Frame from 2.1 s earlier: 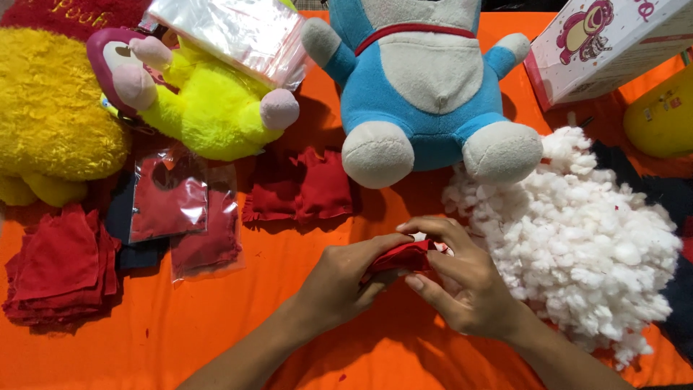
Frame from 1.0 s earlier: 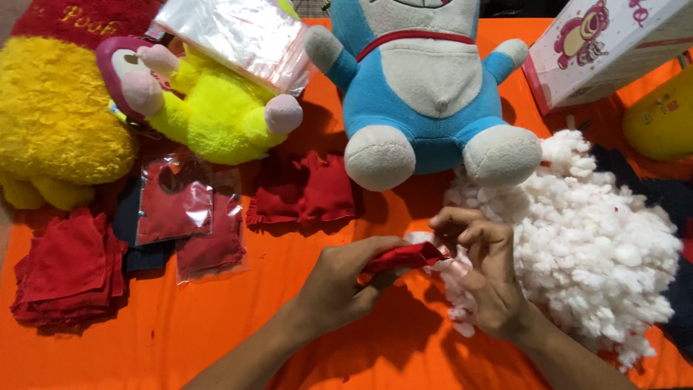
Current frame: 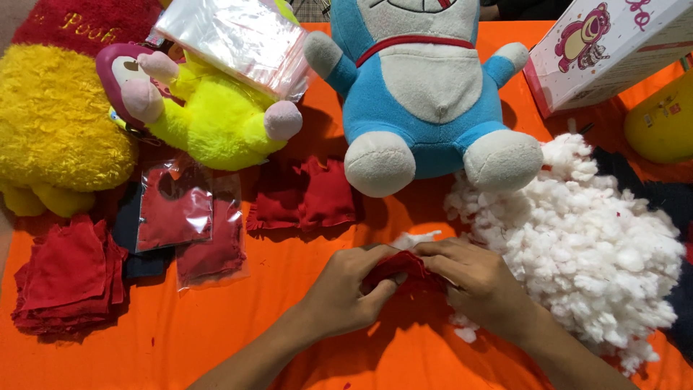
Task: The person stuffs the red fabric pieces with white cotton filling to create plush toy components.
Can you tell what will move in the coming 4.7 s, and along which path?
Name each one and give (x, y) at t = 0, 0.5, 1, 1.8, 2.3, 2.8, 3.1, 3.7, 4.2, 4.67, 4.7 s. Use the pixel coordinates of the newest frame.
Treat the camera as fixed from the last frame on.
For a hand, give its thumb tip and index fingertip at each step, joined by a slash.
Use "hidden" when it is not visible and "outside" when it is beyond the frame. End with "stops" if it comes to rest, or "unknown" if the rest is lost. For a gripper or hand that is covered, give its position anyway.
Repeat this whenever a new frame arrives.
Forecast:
small red fabric pouch: (403, 268) (399, 266) (395, 264) (405, 260) (406, 271) (402, 256) (401, 259) (408, 271) (410, 272) (414, 257) (415, 260)
left hand: (399, 277)/(408, 267) (400, 274)/(411, 264) (398, 272)/(408, 258) (387, 274)/(403, 247) (403, 283)/(409, 252) (407, 265)/(408, 245) (415, 276)/(416, 246) (413, 285)/(422, 254) (415, 286)/(421, 257) (391, 277)/(415, 249) (392, 275)/(415, 250)
right hand: (434, 270)/(423, 264) (440, 263)/(440, 244) (464, 256)/(460, 242) (442, 264)/(443, 248) (434, 273)/(438, 260) (428, 280)/(428, 253) (426, 279)/(414, 254) (432, 287)/(427, 276) (439, 288)/(434, 264) (468, 246)/(470, 223) (469, 245)/(469, 218)

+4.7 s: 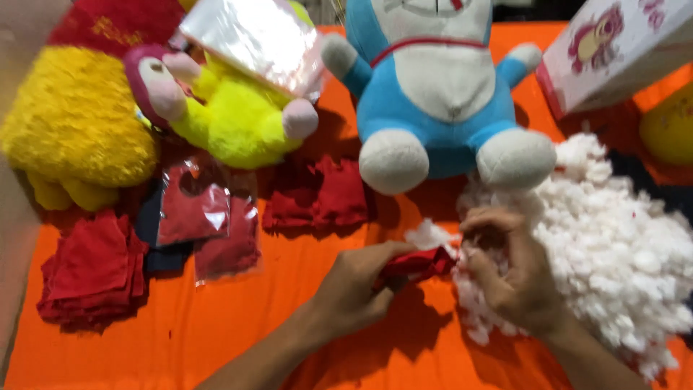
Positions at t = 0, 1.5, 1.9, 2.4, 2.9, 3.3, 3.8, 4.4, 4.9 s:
small red fabric pouch: (418, 264) (416, 282) (413, 278) (416, 279) (414, 271) (414, 266) (410, 264) (411, 266) (414, 273)
loose tuft of white cotton: (429, 235) (429, 235) (426, 246) (447, 247) (440, 243) (437, 237) (435, 235) stops
left hand: (395, 279)/(419, 254) (416, 293)/(426, 275) (413, 287)/(424, 271) (412, 288)/(425, 273) (413, 283)/(426, 266) (403, 280)/(421, 249) (405, 276)/(418, 248) (416, 280)/(422, 252) (410, 284)/(421, 264)
right hand: (472, 250)/(472, 224) (435, 265)/(431, 254) (438, 273)/(431, 264) (455, 254)/(455, 254) (463, 259)/(458, 255) (465, 257)/(453, 241) (456, 265)/(455, 253) (446, 281)/(436, 259) (431, 290)/(425, 273)

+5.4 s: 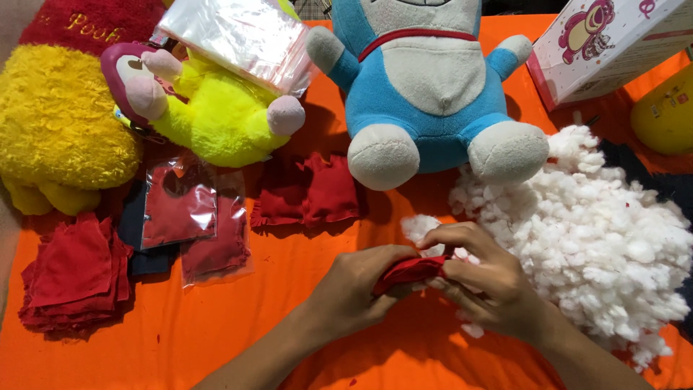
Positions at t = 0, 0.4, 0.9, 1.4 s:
right hand: (435, 279)/(439, 277) (438, 282)/(428, 269) (429, 288)/(424, 267) (430, 280)/(444, 267)

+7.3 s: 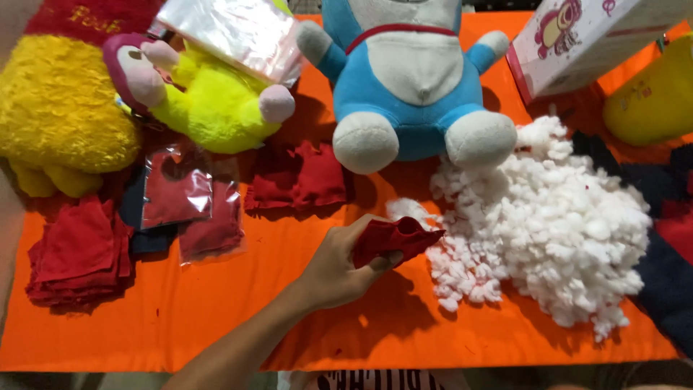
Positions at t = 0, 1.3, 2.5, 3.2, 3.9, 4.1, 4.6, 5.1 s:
small red fabric pouch: (394, 239) (393, 251) (399, 254) (400, 257) (377, 232) (377, 232) (380, 233) (384, 244)
small pinch of white cotton: hidden hidden (419, 227) (467, 198) (467, 196) (460, 205) (426, 206) (410, 243)
left hand: (395, 252)/(400, 243) (392, 260)/(401, 249) (396, 268)/(403, 264) (400, 272)/(407, 258) (381, 248)/(379, 237) (387, 245)/(376, 231) (388, 244)/(386, 229) (387, 257)/(398, 227)
right hand: (470, 339)/(463, 358) (422, 235)/(418, 218) (421, 227)/(415, 223) (450, 198)/(448, 200) (459, 200)/(468, 184) (453, 203)/(452, 194) (440, 211)/(426, 207) (414, 239)/(409, 238)

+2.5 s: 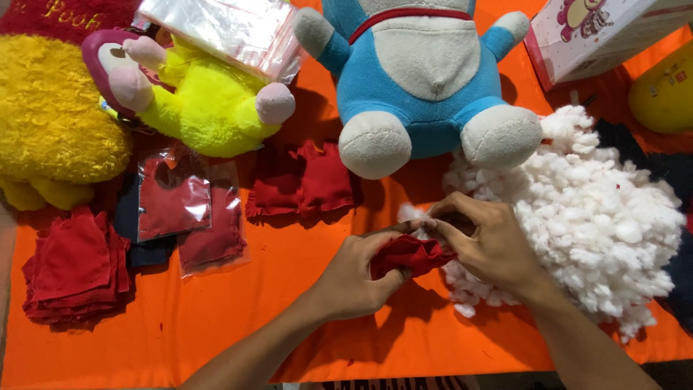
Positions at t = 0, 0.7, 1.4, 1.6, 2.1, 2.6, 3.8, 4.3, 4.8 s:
small red fabric pouch: (409, 256) (409, 257) (385, 232) (386, 232) (389, 234) (393, 245) (391, 252) (396, 251) (401, 243)
small pinch of white cotton: (429, 225) (482, 195) (484, 195) (476, 204) (438, 205) (422, 246) (420, 246) hidden hidden
left hand: (405, 270)/(413, 266) (409, 273)/(416, 258) (390, 249)/(388, 237) (397, 247)/(384, 231) (397, 245)/(395, 229) (395, 258)/(408, 227) (409, 263)/(410, 239) (406, 260)/(411, 239) (405, 257)/(411, 229)
right hand: (432, 226)/(425, 221) (463, 196)/(461, 197) (475, 199)/(484, 182) (468, 202)/(467, 192) (453, 210)/(439, 206) (426, 242)/(421, 241) (419, 251)/(413, 248) (416, 264)/(419, 259) (424, 244)/(427, 244)

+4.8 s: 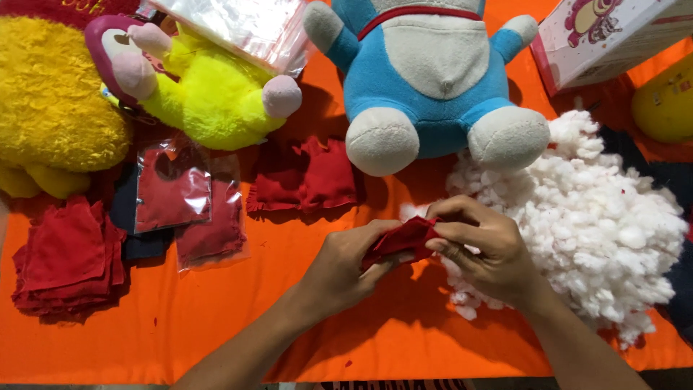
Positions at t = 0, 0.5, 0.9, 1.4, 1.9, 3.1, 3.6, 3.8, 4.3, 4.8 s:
small red fabric pouch: (403, 239) (405, 240) (410, 244) (411, 246) (413, 247) (405, 249) (400, 248) (402, 248) (404, 252) (407, 255)
left hand: (406, 254)/(414, 226) (400, 251)/(408, 227) (399, 251)/(409, 229) (396, 252)/(410, 230) (406, 262)/(412, 230) (400, 260)/(412, 242) (395, 256)/(408, 236) (394, 260)/(408, 232) (399, 261)/(405, 240) (400, 265)/(407, 241)
right hand: (426, 241)/(428, 242) (418, 254)/(421, 244) (420, 250)/(424, 253) (420, 245)/(431, 254) (425, 262)/(426, 255) (408, 275)/(406, 256) (416, 265)/(423, 255) (419, 269)/(409, 249) (422, 250)/(420, 249) (420, 256)/(426, 250)

